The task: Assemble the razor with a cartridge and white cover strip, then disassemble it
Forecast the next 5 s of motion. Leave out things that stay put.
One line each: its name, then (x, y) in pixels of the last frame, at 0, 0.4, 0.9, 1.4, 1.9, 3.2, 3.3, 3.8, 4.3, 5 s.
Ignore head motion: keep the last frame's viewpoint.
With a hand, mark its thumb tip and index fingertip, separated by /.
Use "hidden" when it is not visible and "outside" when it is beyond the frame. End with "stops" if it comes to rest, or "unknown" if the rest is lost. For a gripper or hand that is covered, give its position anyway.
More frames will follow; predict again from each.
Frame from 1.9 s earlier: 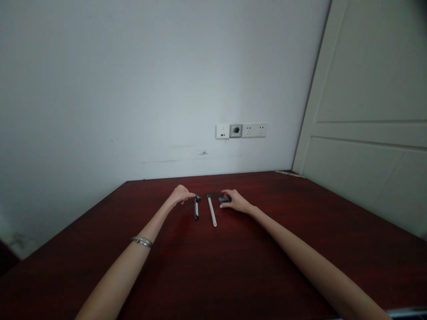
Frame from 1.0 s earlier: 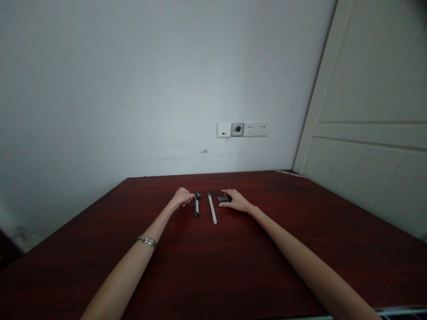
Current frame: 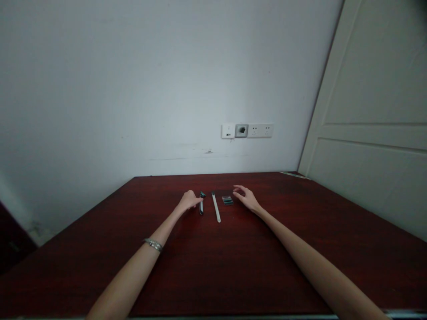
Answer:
grey and black razor handle: (202, 205) (202, 205) (203, 198) (217, 193) (223, 194) (221, 204) (221, 204) (222, 202) (232, 193) (231, 193)
dark green razor cartridge: (203, 194) (203, 194) (205, 187) (217, 180) (220, 178) (215, 189) (215, 189) (215, 185) (210, 191) (203, 200)
left hand: (203, 199)/(197, 206) (204, 205)/(200, 207) (205, 197)/(203, 204) (218, 193)/(216, 201) (216, 190)/(217, 200) (206, 181)/(221, 182) (206, 181)/(221, 182) (211, 183)/(220, 182) (203, 192)/(204, 193) (204, 198)/(204, 195)
right hand: (235, 193)/(233, 187) (235, 193)/(233, 188) (235, 189)/(232, 187) (222, 190)/(218, 192) (221, 188)/(220, 190) (215, 189)/(218, 201) (215, 189)/(219, 201) (217, 187)/(219, 200) (230, 180)/(228, 190) (229, 180)/(226, 191)

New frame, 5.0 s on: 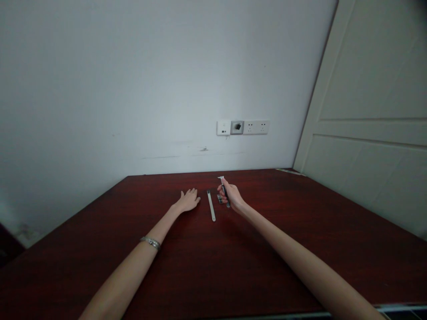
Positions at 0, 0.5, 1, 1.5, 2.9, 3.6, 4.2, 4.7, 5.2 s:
grey and black razor handle: (225, 192) (223, 189) (216, 192) (206, 184) (205, 186) (208, 192) (206, 190) stops
white toothbrush with dark bristles: (211, 205) (211, 205) (211, 205) (209, 205) (226, 171) (218, 181) (218, 180) (223, 180) (226, 180)
left hand: (198, 197)/(198, 194) (204, 193)/(207, 190) (220, 198)/(220, 198) (209, 189)/(209, 189) (208, 193)/(208, 189) (208, 197)/(211, 191) (206, 195)/(209, 190) stops
right hand: (222, 178)/(220, 189) (220, 181)/(219, 182) (216, 185)/(217, 186) (210, 205)/(210, 199) (234, 180)/(230, 175) (241, 185)/(228, 178) (243, 184)/(229, 177) (244, 184)/(231, 178) (246, 184)/(234, 178)

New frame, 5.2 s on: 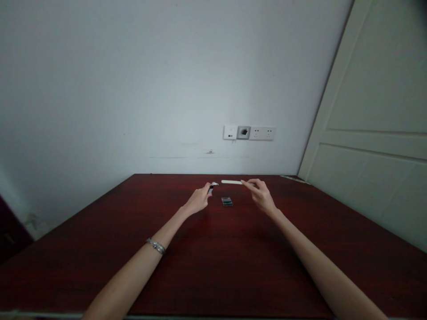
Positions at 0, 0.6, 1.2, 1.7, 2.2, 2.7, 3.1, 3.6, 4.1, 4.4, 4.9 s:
white toothbrush with dark bristles: (236, 182) (227, 185) (233, 183) (230, 183) (230, 182) (228, 182) (233, 180) (230, 183) (229, 182) (235, 183) (231, 182)

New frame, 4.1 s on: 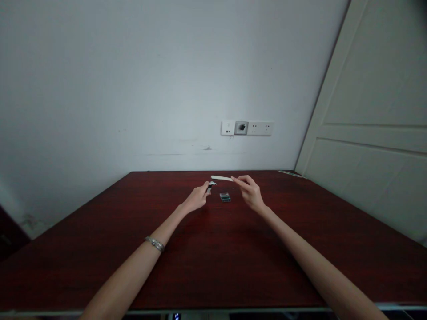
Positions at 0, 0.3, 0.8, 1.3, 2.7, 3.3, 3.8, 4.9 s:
left hand: (208, 193)/(212, 188) (207, 192)/(211, 188) (206, 192)/(210, 188) (207, 192)/(212, 189) (216, 191)/(215, 190) (215, 191)/(213, 188) (215, 194)/(215, 191) (216, 195)/(215, 192)
right hand: (243, 185)/(233, 178) (246, 185)/(235, 178) (244, 185)/(233, 178) (246, 184)/(234, 176) (235, 180)/(226, 173) (238, 181)/(230, 175) stops

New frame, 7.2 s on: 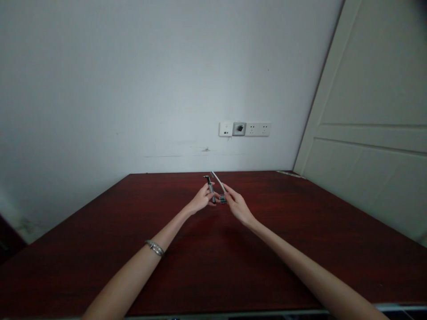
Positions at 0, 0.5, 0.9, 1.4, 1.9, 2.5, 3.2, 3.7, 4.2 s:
white toothbrush with dark bristles: (221, 184) (221, 185) (224, 184) (226, 182) (222, 184) (232, 182) (218, 188) (218, 193) (218, 189)
right hand: (226, 193)/(221, 183) (226, 195)/(223, 186) (227, 194)/(224, 185) (232, 191)/(228, 182) (232, 193)/(227, 184) (235, 191)/(231, 182) (220, 196)/(217, 201) stops

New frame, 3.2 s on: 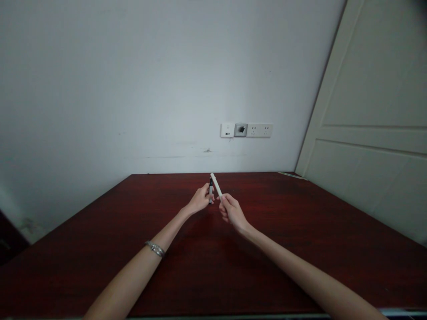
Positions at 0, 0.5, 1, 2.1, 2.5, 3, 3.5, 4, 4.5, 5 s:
white toothbrush with dark bristles: (218, 189) (218, 194) (219, 190) (219, 196) (219, 198) (220, 195) (224, 192) (223, 190) stops
right hand: (220, 197)/(218, 202) (221, 197)/(218, 203) (221, 199)/(218, 204) (223, 201)/(221, 206) (222, 202)/(220, 208) (224, 202)/(222, 207) (232, 193)/(226, 189) (237, 196)/(225, 191) (235, 196)/(226, 191) (233, 194)/(225, 188)

